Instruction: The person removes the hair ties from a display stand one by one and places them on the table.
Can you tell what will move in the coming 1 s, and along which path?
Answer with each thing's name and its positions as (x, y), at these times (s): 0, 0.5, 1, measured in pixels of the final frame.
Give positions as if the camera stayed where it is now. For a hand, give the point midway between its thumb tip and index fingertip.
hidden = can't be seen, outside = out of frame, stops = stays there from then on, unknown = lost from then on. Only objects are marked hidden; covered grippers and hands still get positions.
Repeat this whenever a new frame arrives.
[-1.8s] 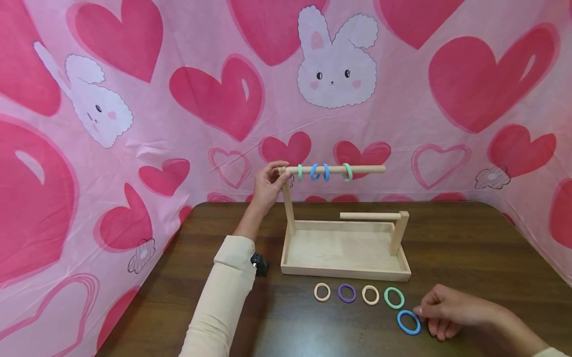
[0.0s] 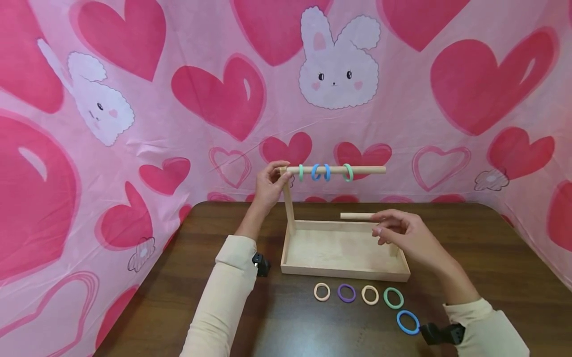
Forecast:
right hand: (376, 226) (365, 200) (353, 183)

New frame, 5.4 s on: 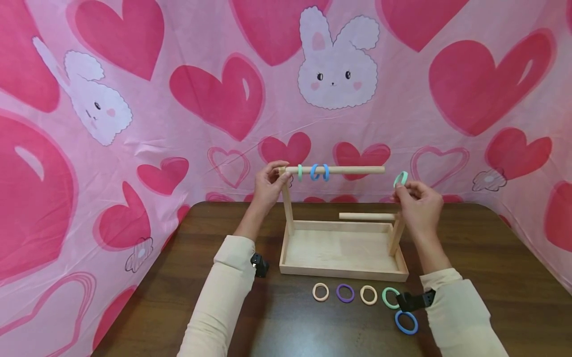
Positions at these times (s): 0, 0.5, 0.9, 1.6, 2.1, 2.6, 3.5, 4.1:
mint green hair tie: (400, 180) (400, 184) (399, 188) (396, 199) (390, 202) (385, 217) (384, 236) (378, 254)
right hand: (401, 186) (400, 191) (400, 196) (397, 203) (394, 207) (389, 223) (390, 244) (386, 260)

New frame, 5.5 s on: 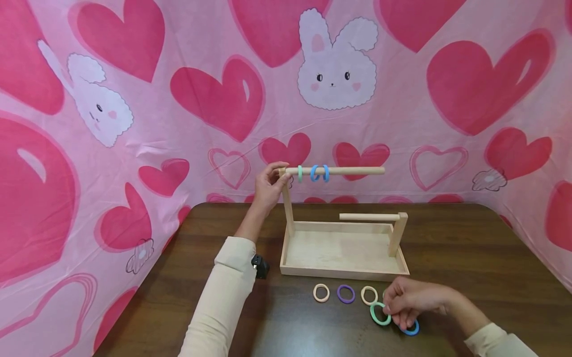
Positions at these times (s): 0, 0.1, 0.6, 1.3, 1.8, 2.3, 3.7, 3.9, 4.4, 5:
right hand: (392, 319) (391, 320) (390, 323) (389, 324) (392, 313) (388, 275) (353, 206) (347, 199) (333, 186) (325, 178)

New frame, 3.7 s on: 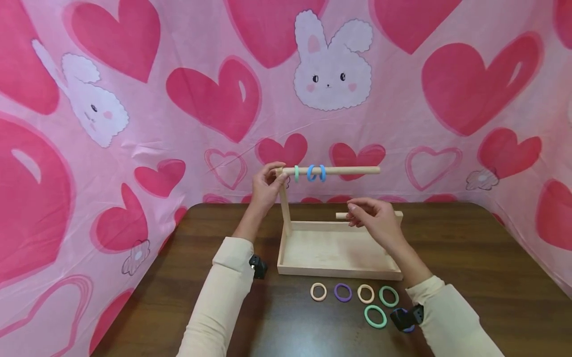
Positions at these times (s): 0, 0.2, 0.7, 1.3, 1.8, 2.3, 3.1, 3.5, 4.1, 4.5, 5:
blue hair tie: (323, 173) (323, 173) (323, 173) (322, 173) (323, 172) (328, 173) (339, 172) (345, 171) (353, 171) (359, 172) (367, 172)
right hand: (349, 206) (343, 199) (329, 186) (321, 178) (323, 177) (327, 177) (339, 177) (343, 176) (352, 175) (357, 176) (366, 176)

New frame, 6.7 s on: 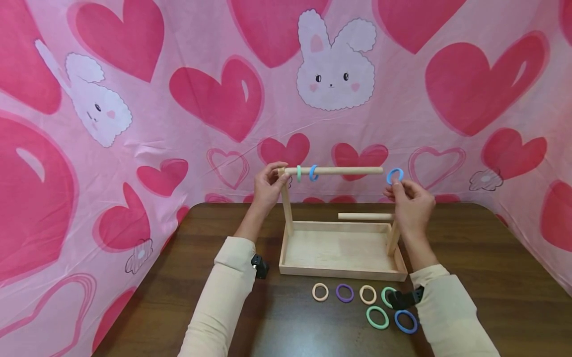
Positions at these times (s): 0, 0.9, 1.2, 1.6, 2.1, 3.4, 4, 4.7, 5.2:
blue hair tie: (395, 177) (389, 187) (380, 194) (374, 206) (370, 218) (350, 302) (345, 312) (341, 316) (341, 316)
right hand: (396, 180) (391, 192) (385, 199) (380, 211) (376, 224) (358, 307) (354, 320) (349, 311) (344, 269)

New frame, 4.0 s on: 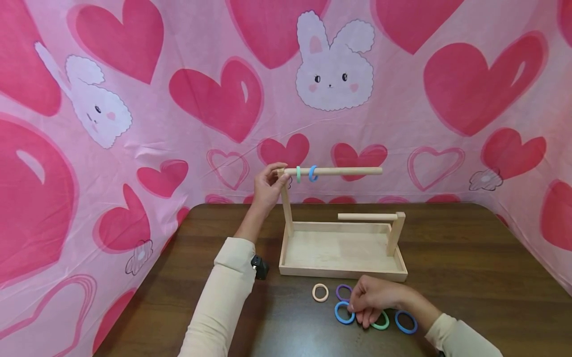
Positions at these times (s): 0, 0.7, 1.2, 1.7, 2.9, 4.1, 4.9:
blue hair tie: (313, 174) (313, 174) (313, 174) (313, 174) (313, 174) (316, 174) (329, 172)
right hand: (354, 320) (348, 312) (344, 269) (332, 231) (312, 182) (314, 181) (327, 180)

